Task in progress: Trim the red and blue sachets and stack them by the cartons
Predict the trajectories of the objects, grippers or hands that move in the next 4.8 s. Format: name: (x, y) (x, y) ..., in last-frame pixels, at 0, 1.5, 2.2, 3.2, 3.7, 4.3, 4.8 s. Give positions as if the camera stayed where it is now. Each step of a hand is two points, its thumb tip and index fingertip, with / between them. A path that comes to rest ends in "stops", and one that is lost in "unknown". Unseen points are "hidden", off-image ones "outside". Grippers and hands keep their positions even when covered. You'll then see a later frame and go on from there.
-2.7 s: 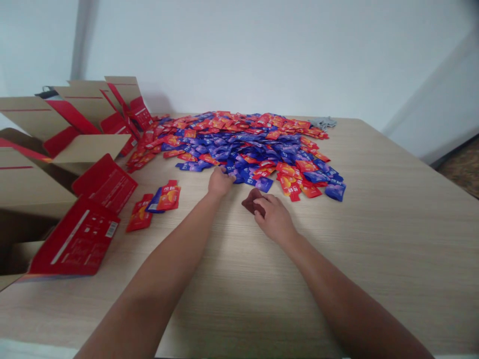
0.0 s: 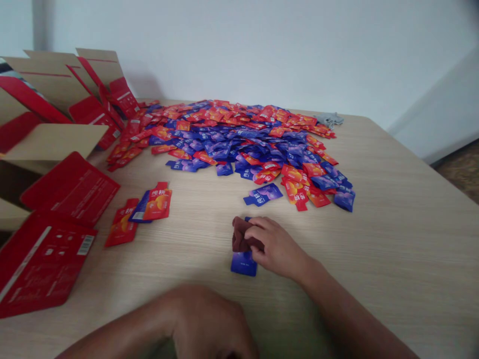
brown cloth: (243, 234) (248, 234) (253, 228) (253, 227) (257, 213) (273, 213) (253, 222)
blue sachet: (244, 255) (244, 255) (255, 254) (256, 244) (255, 238) (251, 235) (254, 249)
right hand: (256, 247)/(248, 245) (257, 246)/(251, 240) (263, 240)/(254, 233) (262, 238)/(253, 234) (263, 222)/(258, 216) (275, 222)/(274, 214) (262, 235)/(253, 228)

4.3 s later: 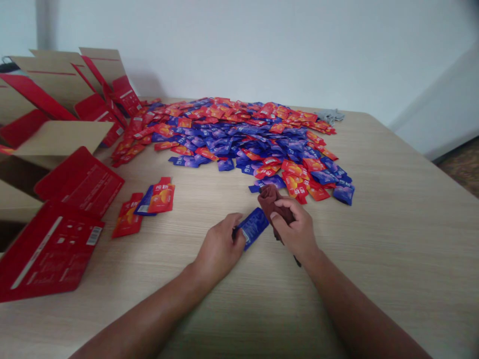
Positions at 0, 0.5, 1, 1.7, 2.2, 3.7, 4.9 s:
brown cloth: (273, 205) (253, 214) (255, 231) (258, 235) (264, 209) stops
blue sachet: (252, 226) (255, 240) (259, 237) (258, 215) (257, 229) (255, 236) (179, 193)
left hand: (239, 232)/(245, 220) (248, 244)/(245, 245) (249, 248)/(251, 246) (250, 251)/(248, 254) (249, 249)/(252, 245) (260, 260)/(254, 235) (189, 203)/(194, 202)
right hand: (274, 214)/(274, 206) (262, 227)/(254, 221) (268, 240)/(261, 237) (273, 243)/(265, 241) (270, 222)/(265, 215) stops

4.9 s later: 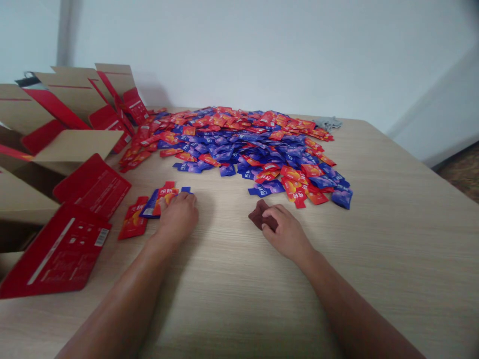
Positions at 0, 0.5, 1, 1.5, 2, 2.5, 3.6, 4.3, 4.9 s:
brown cloth: (260, 214) (260, 215) (262, 215) (275, 206) (268, 209) (257, 215) (264, 207) (269, 205) (287, 205)
blue sachet: (183, 196) (173, 208) stops
blue sachet: (267, 188) (267, 188) (269, 189) (256, 217) (257, 221) (255, 233) (256, 230) (257, 226) (254, 212)
left hand: (192, 207)/(196, 206) (228, 209)/(232, 198) (255, 202)/(258, 202) (247, 231)/(245, 235) (252, 244)/(262, 230) (253, 253)/(255, 245) (260, 254)/(259, 231) (255, 247)/(252, 245) (248, 233)/(255, 228)
right hand: (267, 225)/(263, 218) (266, 225)/(263, 217) (267, 225)/(264, 218) (276, 215)/(276, 209) (272, 220)/(269, 213) (265, 226)/(259, 219) (268, 216)/(264, 210) (271, 214)/(269, 207) (287, 201)/(291, 197)

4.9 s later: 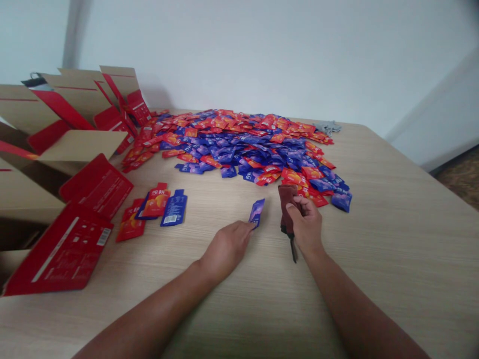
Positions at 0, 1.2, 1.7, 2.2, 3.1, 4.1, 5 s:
brown cloth: (288, 207) (257, 213) (256, 213) (264, 208) (261, 210) (258, 217) (260, 214)
blue sachet: (256, 213) (251, 233) (250, 232) (253, 225) (255, 230) (255, 239) (262, 243)
left hand: (250, 234)/(256, 229) (245, 240)/(245, 247) (248, 243)/(245, 248) (249, 243)/(245, 248) (247, 247)/(249, 250) (246, 245)/(257, 233) (248, 250)/(258, 234)
right hand: (288, 203)/(292, 199) (264, 224)/(258, 217) (262, 226)/(257, 217) (267, 220)/(263, 211) (265, 221)/(262, 211) (265, 227)/(260, 218) (266, 226)/(260, 216)

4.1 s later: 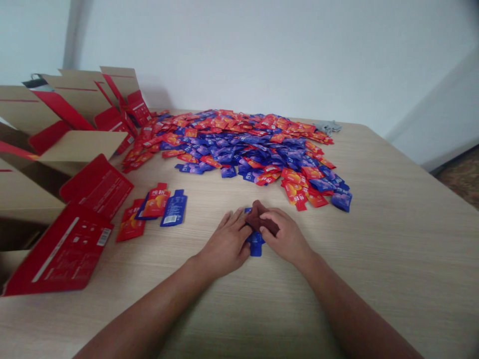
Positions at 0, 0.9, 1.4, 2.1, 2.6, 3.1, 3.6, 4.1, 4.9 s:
brown cloth: (258, 217) (260, 214) (278, 202) (263, 211) stops
blue sachet: (255, 239) (262, 243) (259, 232) (255, 229) (254, 226) (211, 205) (193, 201) (189, 209) (189, 209)
left hand: (246, 245)/(257, 233) (248, 250)/(258, 234) (250, 240)/(247, 233) (251, 240)/(252, 230) (245, 238)/(251, 230) (209, 213)/(205, 214) (195, 208)/(184, 209) (229, 205)/(232, 196) (256, 193)/(259, 193)
right hand: (265, 227)/(259, 218) (266, 226)/(260, 216) (278, 214)/(278, 205) (268, 221)/(263, 213) stops

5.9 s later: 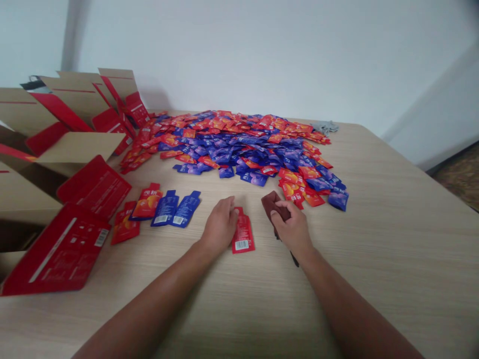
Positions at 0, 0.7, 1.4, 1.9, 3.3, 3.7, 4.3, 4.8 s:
brown cloth: (274, 208) (272, 208) (271, 209) (248, 223) (246, 224) (254, 212) (275, 206) (246, 222)
red sachet: (242, 232) (245, 231) (247, 230) hidden (244, 244) (247, 238) (243, 222) (248, 215)
left hand: (237, 210)/(238, 201) (270, 224)/(254, 202) (255, 234)/(248, 210) (254, 252)/(254, 242) (247, 252)/(240, 236) (246, 250)/(239, 240) (234, 239)/(241, 235) (245, 259)/(250, 253)
right hand: (274, 211)/(275, 206) (272, 212)/(272, 206) (271, 212)/(272, 206) (255, 233)/(250, 223) (253, 236)/(247, 224) (258, 224)/(254, 215) (273, 210)/(276, 203) (253, 235)/(246, 224)

